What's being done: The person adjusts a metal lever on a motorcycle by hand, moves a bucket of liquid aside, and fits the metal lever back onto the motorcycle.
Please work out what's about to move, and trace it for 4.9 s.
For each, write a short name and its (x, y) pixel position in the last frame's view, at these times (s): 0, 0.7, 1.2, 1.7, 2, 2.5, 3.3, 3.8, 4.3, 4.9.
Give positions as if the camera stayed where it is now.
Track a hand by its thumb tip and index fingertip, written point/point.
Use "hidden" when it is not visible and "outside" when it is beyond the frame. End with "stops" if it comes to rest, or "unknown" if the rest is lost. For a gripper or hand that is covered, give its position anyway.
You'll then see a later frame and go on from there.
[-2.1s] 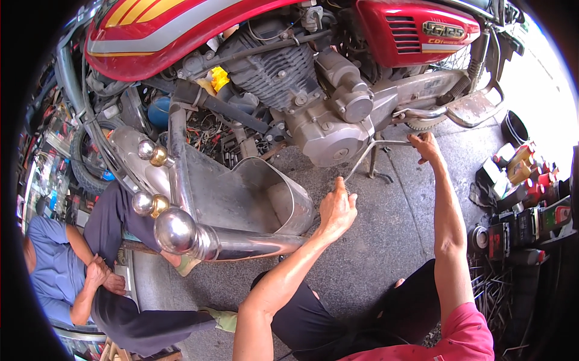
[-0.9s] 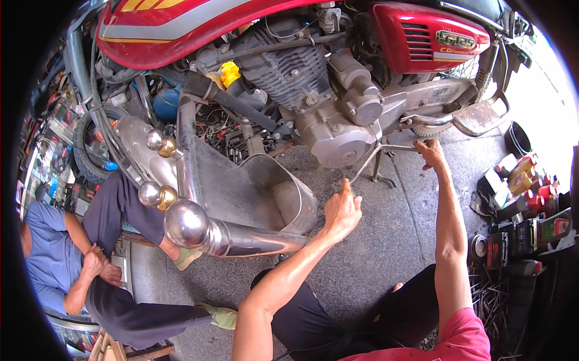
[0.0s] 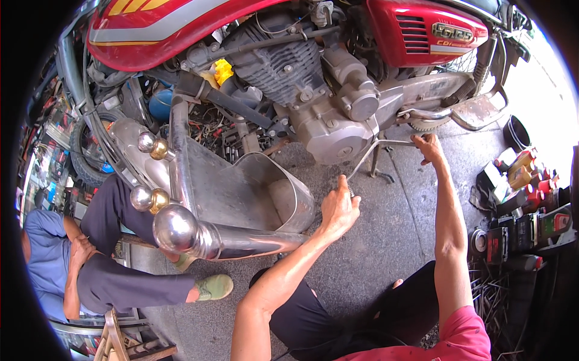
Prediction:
left hand: (357, 198)/(340, 177) (349, 199)/(342, 178) (352, 191)/(335, 177) (357, 195)/(353, 174) (356, 201)/(357, 190) (360, 197)/(357, 185) (360, 198)/(358, 180) (358, 203)/(358, 193) (359, 200)/(355, 178) (361, 199)/(358, 192)
right hand: (414, 137)/(420, 147) (413, 137)/(419, 147) (409, 136)/(415, 144) (421, 133)/(424, 137) stops

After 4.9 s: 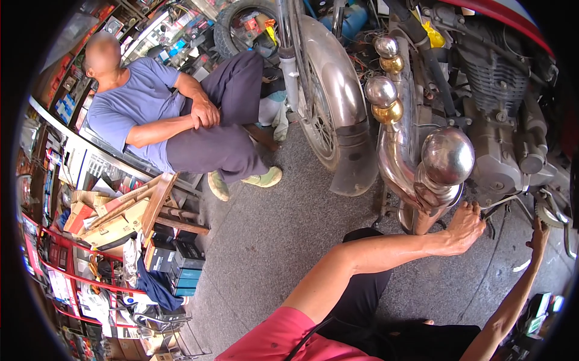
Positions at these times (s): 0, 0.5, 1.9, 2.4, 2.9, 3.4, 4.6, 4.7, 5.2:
bent metal gear shift lever: (516, 197) (516, 197) (515, 194) (515, 196) (517, 197) (515, 195) (509, 194) (499, 187) (506, 187)
left hand: (473, 232)/(475, 224) (480, 225)/(487, 212) (463, 239)/(480, 210) (466, 236)/(482, 209) (465, 238)/(483, 208) (464, 238)/(485, 214) (491, 280)/(519, 258) (513, 294)/(543, 269) unknown
right hand: (538, 215)/(538, 220) (538, 216)/(538, 220) (536, 213)/(534, 218) (539, 214)/(538, 217) (540, 216)/(541, 217) (538, 213)/(537, 215) (534, 217)/(533, 223) (528, 215)/(524, 215) (532, 213)/(530, 221)

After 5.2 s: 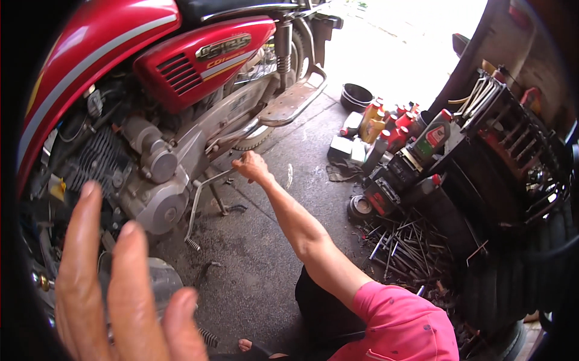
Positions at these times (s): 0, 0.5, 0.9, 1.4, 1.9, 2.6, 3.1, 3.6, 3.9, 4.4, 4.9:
bent metal gear shift lever: (200, 186) (204, 185) (217, 175) stops
left hand: (171, 298)/(134, 219) (269, 327)/(249, 289) (216, 260)/(202, 230) (212, 245)/(198, 222) (213, 241)/(205, 234) (213, 245)/(204, 233) (213, 245)/(204, 234) (212, 245)/(202, 232) stops
right hand: (235, 162)/(243, 166) (238, 163)/(245, 164) (248, 154)/(257, 153) (247, 149)/(255, 151) (249, 150)/(256, 150) (249, 149)/(255, 144) (252, 146)/(259, 142) (249, 148)/(255, 143) (250, 149)/(255, 146) stops

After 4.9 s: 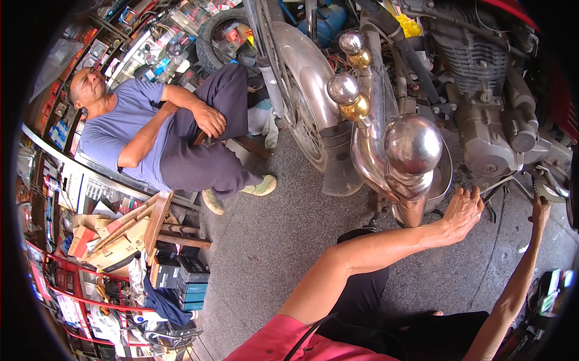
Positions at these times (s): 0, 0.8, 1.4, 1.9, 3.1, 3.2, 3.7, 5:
bent metal gear shift lever: (511, 177) (511, 177) (509, 177) (511, 176) (509, 176) (508, 175) (507, 175) (494, 153)
left hand: (470, 216)/(477, 197) (467, 217)/(476, 197) (466, 216)/(476, 196) (470, 215)/(474, 197) (469, 210)/(469, 202) (466, 210)/(468, 205) (465, 210)/(470, 202) (453, 169)/(454, 167)
right hand: (539, 193)/(539, 196) (538, 192)/(537, 198) (537, 193)/(539, 196) (538, 191)/(542, 193) (534, 192)/(536, 197) (534, 191)/(535, 194) (533, 191)/(533, 196) outside

